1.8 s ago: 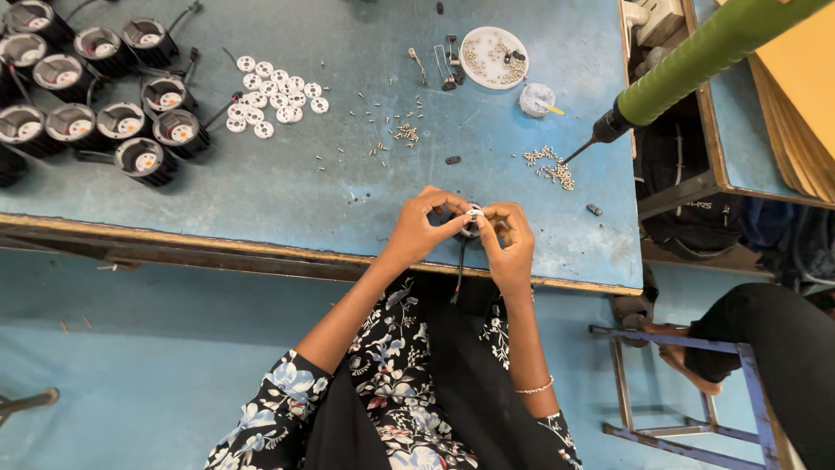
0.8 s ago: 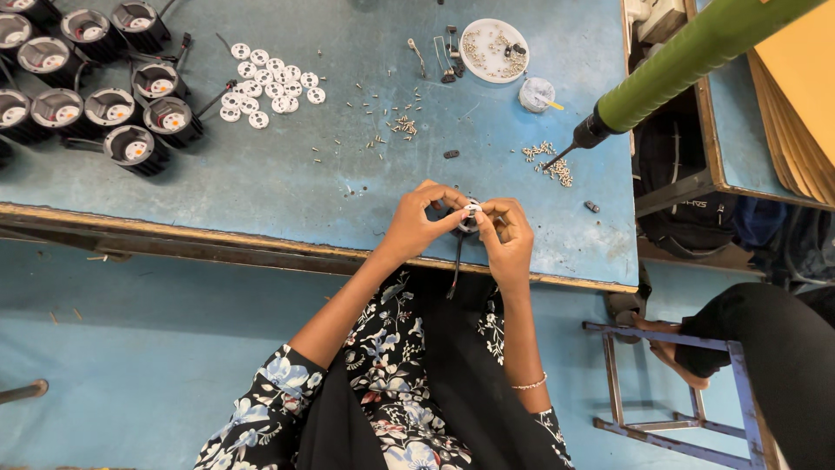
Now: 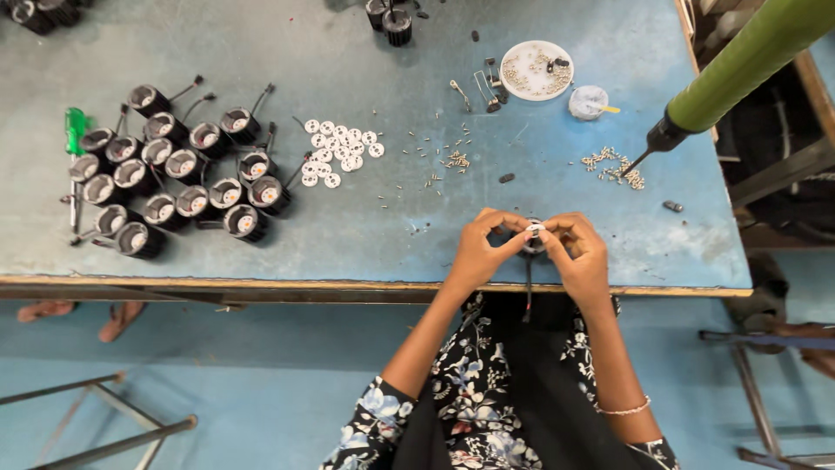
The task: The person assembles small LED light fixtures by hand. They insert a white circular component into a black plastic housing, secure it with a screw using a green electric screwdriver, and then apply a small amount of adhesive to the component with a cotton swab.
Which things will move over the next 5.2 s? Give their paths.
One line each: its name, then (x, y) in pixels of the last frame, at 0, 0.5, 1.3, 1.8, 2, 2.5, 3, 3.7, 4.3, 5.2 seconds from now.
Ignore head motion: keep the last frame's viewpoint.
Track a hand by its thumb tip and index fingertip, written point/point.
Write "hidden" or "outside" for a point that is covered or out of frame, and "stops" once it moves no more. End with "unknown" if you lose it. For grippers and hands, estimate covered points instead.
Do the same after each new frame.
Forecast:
thin yellow paste applicator stick: (608, 108) (608, 108) (608, 108) (608, 108) (608, 108) (608, 108) (608, 108) (608, 108) (608, 108) (589, 101)
right hand: (544, 232)/(544, 228) (543, 233)/(544, 228) (541, 231)/(543, 225) (536, 231)/(538, 225) (538, 230)/(539, 224) (537, 234)/(538, 228) (539, 228)/(542, 222) (506, 292)/(498, 273) (605, 140)/(611, 119) (596, 103)/(593, 103)

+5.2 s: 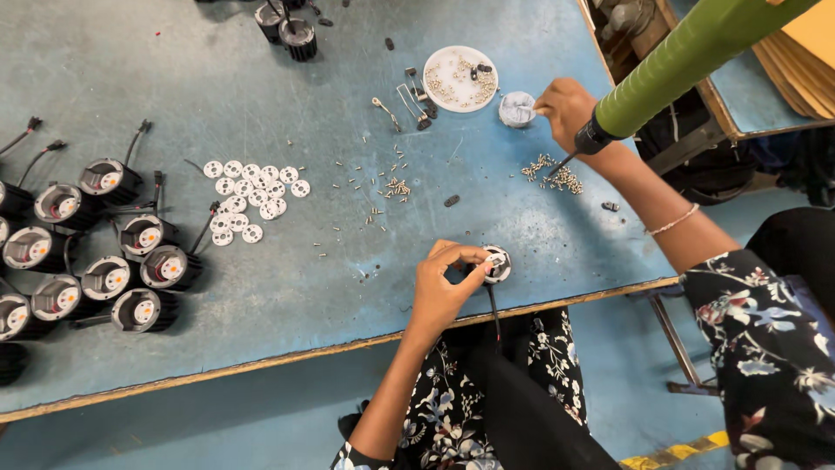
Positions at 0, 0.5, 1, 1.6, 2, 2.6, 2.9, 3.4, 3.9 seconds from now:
right hand: (541, 107)/(538, 107) (550, 97)/(550, 97) (547, 94)/(545, 97) (543, 99)/(544, 105) (548, 98)/(548, 102) (550, 97)/(551, 98) stops

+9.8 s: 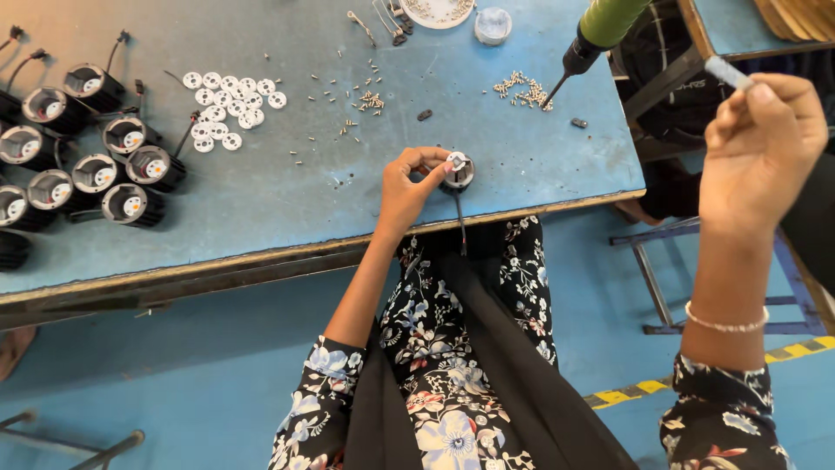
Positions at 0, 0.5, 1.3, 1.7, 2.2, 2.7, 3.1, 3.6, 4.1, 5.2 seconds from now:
thin yellow paste applicator stick: (733, 76) (488, 165) (476, 176) (474, 175) (476, 177) (475, 178) (475, 175) (473, 164) stops
right hand: (754, 94)/(751, 106) (512, 172)/(509, 165) (487, 187)/(485, 179) (490, 190)/(484, 179) (492, 193)/(483, 180) (494, 194)/(480, 179) (492, 190)/(485, 179) (486, 168)/(482, 157) (486, 165)/(483, 154) (489, 172)/(486, 164)

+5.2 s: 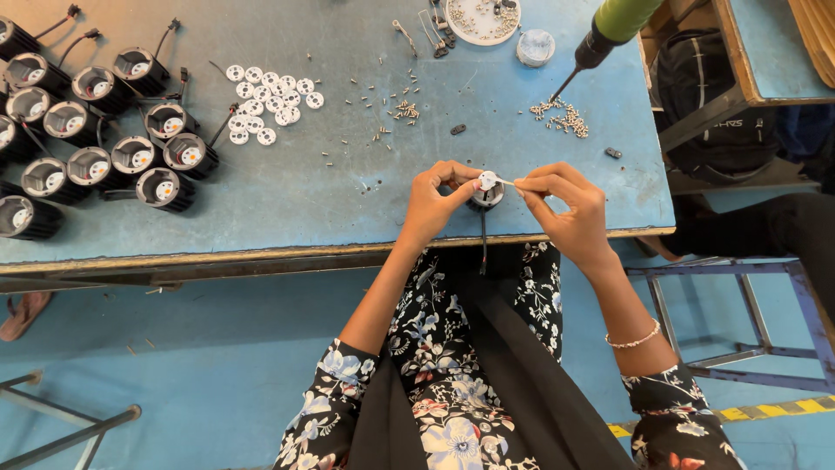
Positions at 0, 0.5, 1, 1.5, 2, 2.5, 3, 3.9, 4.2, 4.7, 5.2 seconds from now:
thin yellow paste applicator stick: (509, 183) (507, 190) (502, 196) (510, 191) (513, 187) (518, 151) (562, 53) hidden hidden hidden hidden
right hand: (522, 190)/(520, 181) (522, 207)/(517, 197) (516, 213)/(513, 203) (522, 197)/(521, 190) (529, 195)/(528, 189) (538, 162)/(537, 159) (579, 57)/(579, 57) (561, 330)/(549, 318) (544, 387)/(539, 378) (502, 190)/(498, 184) (503, 189)/(504, 180)

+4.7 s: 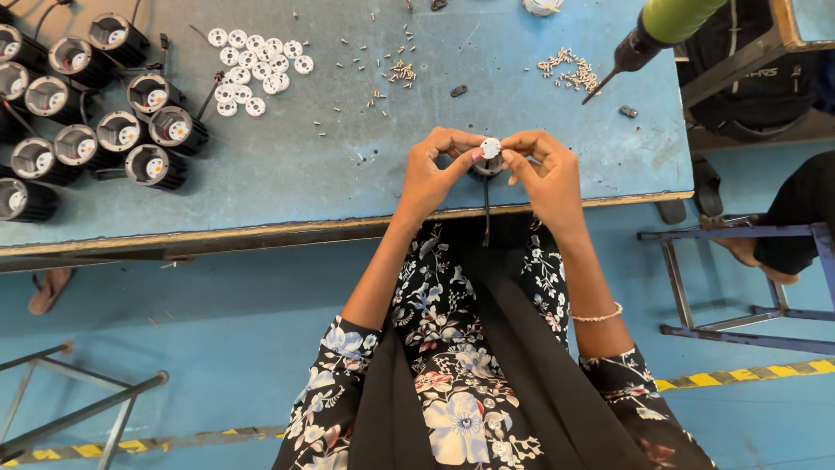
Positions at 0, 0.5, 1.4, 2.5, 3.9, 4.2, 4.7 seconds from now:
white round LED board: (491, 148) (493, 148) (487, 153) (486, 161) (485, 162) (498, 198) (494, 194)
black light housing with cable: (487, 163) (487, 163) (487, 163) (487, 163) (488, 162) (500, 199) (496, 194)
left hand: (479, 152)/(482, 140) (479, 153)/(482, 131) (477, 160)/(474, 151) (490, 188)/(483, 155) (492, 185)/(484, 161) (503, 231)/(490, 201) (502, 222)/(491, 193)
right hand: (505, 153)/(501, 145) (507, 151)/(509, 141) (500, 156)/(500, 146) (491, 154)/(498, 156) (500, 195)/(501, 189) (500, 226)/(495, 211) (513, 214)/(510, 169)

